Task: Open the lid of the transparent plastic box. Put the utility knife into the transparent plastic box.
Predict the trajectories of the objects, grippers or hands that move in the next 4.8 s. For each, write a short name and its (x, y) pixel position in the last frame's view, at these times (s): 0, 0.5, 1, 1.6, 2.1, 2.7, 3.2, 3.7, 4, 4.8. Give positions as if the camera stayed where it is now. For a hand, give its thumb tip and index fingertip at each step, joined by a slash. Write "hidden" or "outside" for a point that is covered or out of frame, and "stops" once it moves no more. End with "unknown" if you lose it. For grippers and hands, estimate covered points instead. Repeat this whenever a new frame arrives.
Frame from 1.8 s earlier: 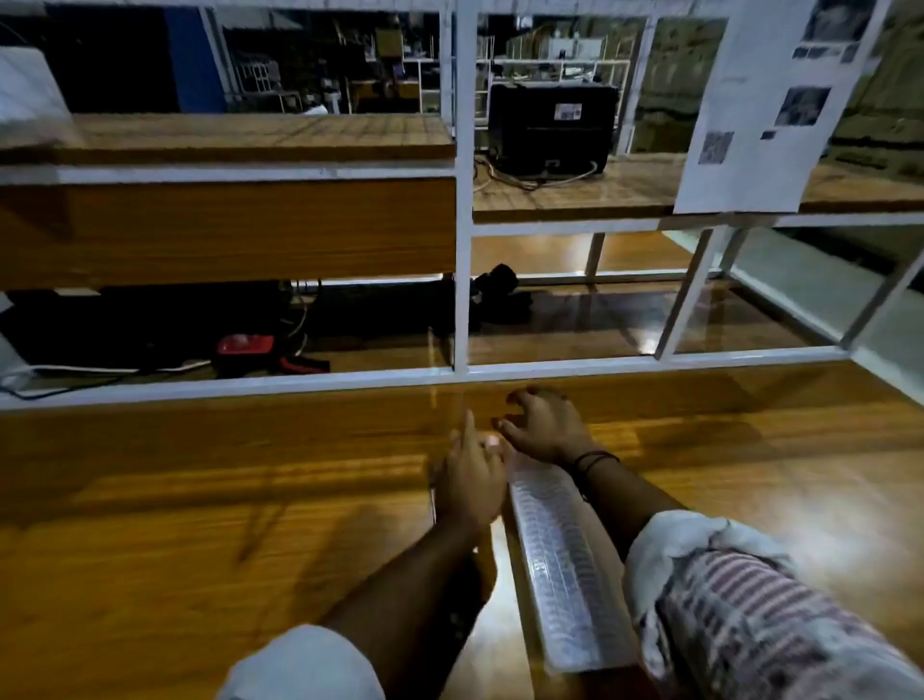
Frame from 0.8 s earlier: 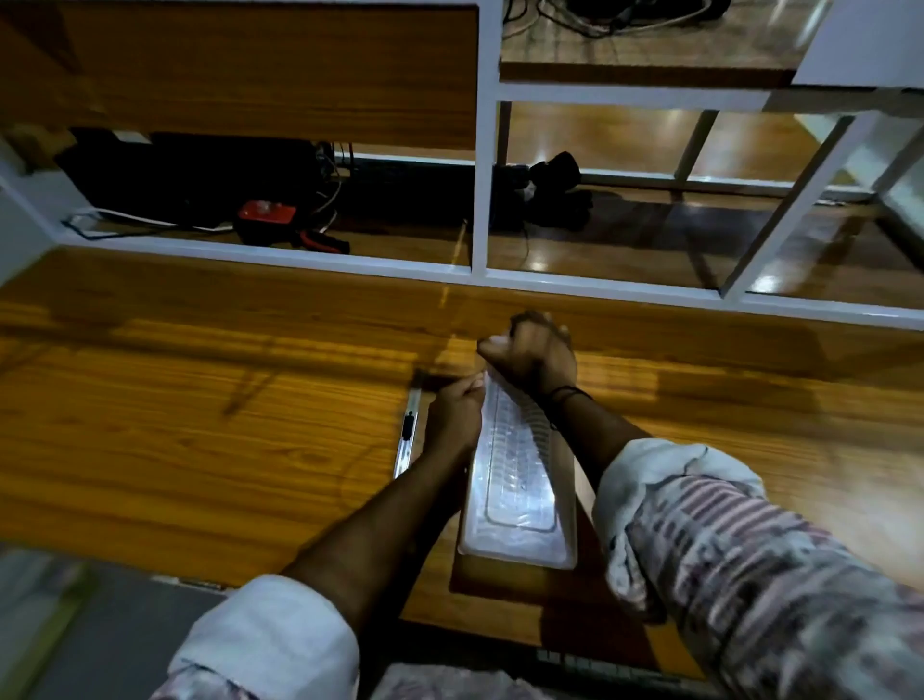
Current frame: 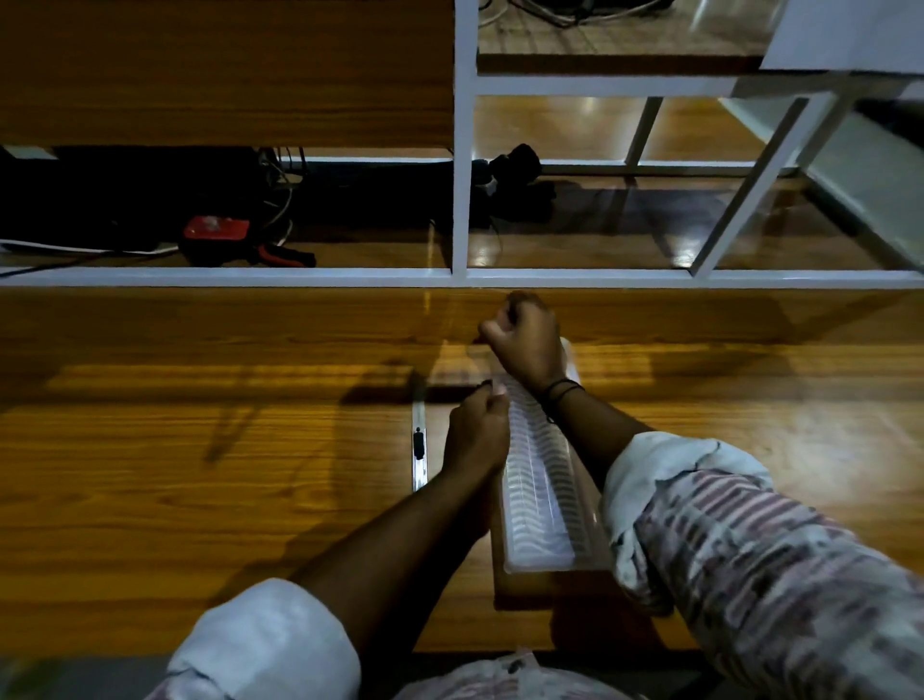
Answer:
transparent plastic lid: (546, 455) (545, 450) (547, 449) (549, 438) (554, 407) (584, 412) (633, 437) (654, 459) stops
left hand: (501, 385)/(515, 397) (481, 347)/(494, 359) (487, 343)/(496, 347) (485, 337)/(513, 358) (518, 359)/(520, 358) (514, 357)/(544, 357) (520, 370)/(533, 368) (522, 411)/(508, 384) (515, 411)/(500, 381) (500, 417)/(494, 386)
right hand: (486, 330)/(496, 335) (521, 308)/(536, 320) (545, 321)/(558, 350) (569, 300)/(569, 332) (595, 276)/(595, 299) (520, 403)/(611, 350) (622, 369)/(597, 380) (673, 446)/(659, 426) (662, 426)/(670, 408) (512, 441)/(512, 373)

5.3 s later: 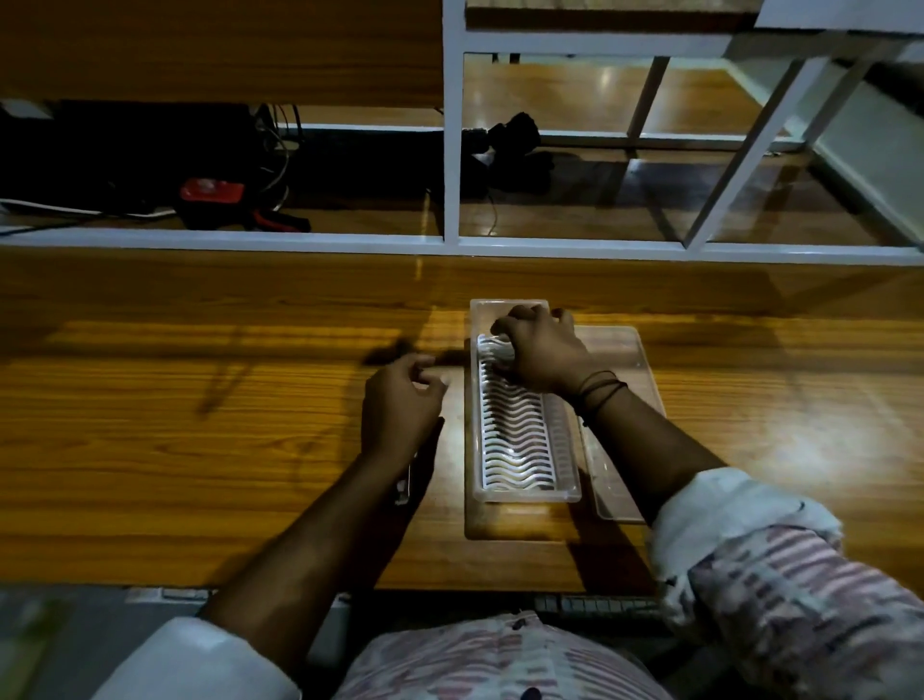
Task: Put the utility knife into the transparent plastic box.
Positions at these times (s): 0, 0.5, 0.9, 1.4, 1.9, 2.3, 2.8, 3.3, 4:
silver utility knife: (404, 488) (404, 488) (401, 412) (413, 364) (462, 352) (492, 361) (502, 357) (504, 359) (510, 360)
left hand: (438, 379)/(424, 359) (426, 409)/(395, 421) (422, 402)/(394, 420) (426, 341)/(414, 361) (471, 381)/(464, 375) (488, 396)/(500, 389) (488, 382)/(510, 370) (491, 380)/(509, 372) (498, 377)/(508, 368)
right hand: (490, 362)/(496, 329) (429, 387)/(429, 378) (429, 379)/(422, 369) (429, 326)/(426, 351) (468, 315)/(459, 326) (500, 335)/(487, 335) (507, 362)/(491, 352) (509, 380)/(499, 351) (516, 378)/(495, 402)

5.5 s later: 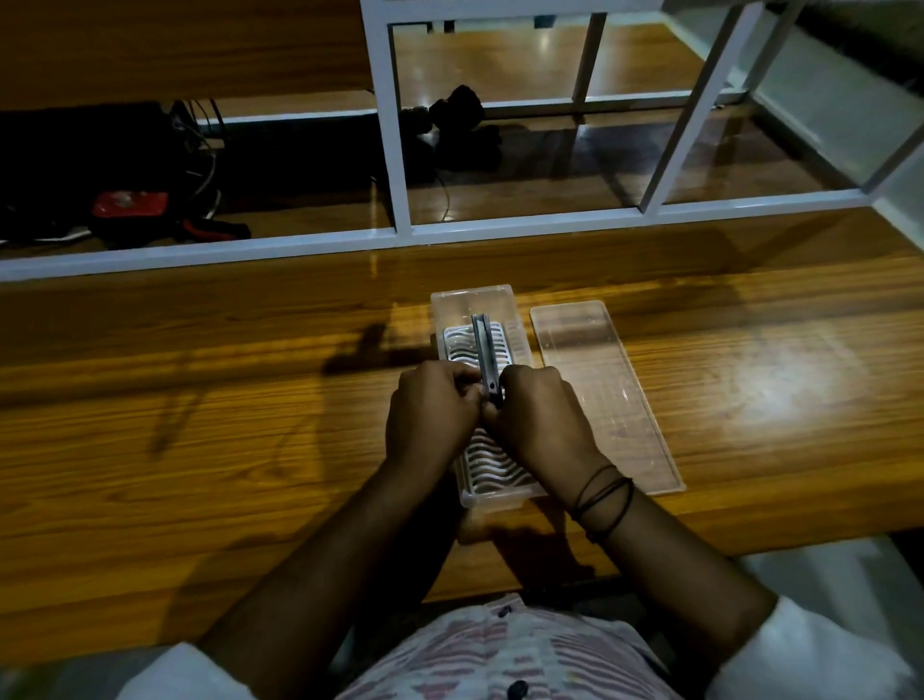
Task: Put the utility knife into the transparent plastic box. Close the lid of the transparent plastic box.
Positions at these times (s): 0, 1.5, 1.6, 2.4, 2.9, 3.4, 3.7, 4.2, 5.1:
transparent plastic lid: (602, 393) (604, 394) (604, 394) (602, 360) (545, 332) (496, 390) stops
silver utility knife: (488, 368) (484, 395) stops
left hand: (479, 384)/(479, 369) (456, 376)/(444, 358) (455, 376)/(441, 360) (454, 375)/(443, 359) (445, 371)/(441, 348) (437, 373)/(444, 357) (447, 378)/(445, 358) (446, 384)/(439, 369) (441, 281)/(439, 296)
right hand: (485, 399)/(504, 399) (564, 392)/(617, 375) (555, 400)/(613, 376) (616, 329)/(621, 341) (597, 297)/(588, 290) (533, 350)/(515, 356) (527, 355)/(517, 343) (532, 365)/(525, 362) (503, 273)/(511, 292)

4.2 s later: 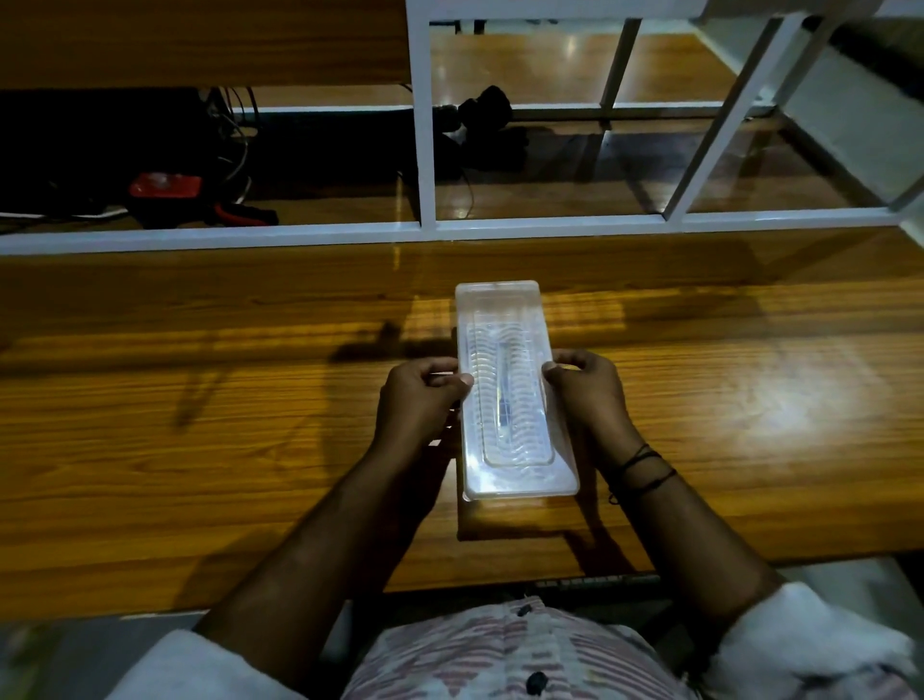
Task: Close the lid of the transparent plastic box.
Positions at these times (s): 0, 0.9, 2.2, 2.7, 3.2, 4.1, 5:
transparent plastic lid: (511, 390) (513, 389) (512, 391) (509, 378) (508, 374) stops
left hand: (466, 375)/(459, 361) (464, 275)/(462, 290) (475, 426)/(472, 440) (482, 451)/(470, 451) (477, 450)/(469, 450) (470, 397)/(473, 409) (467, 357)/(477, 369)
right hand: (551, 362)/(544, 359) (526, 271)/(532, 290) (552, 397)/(552, 417) (551, 429)/(557, 440) (550, 428)/(560, 434) (549, 393)/(558, 414) (548, 354)/(551, 377)

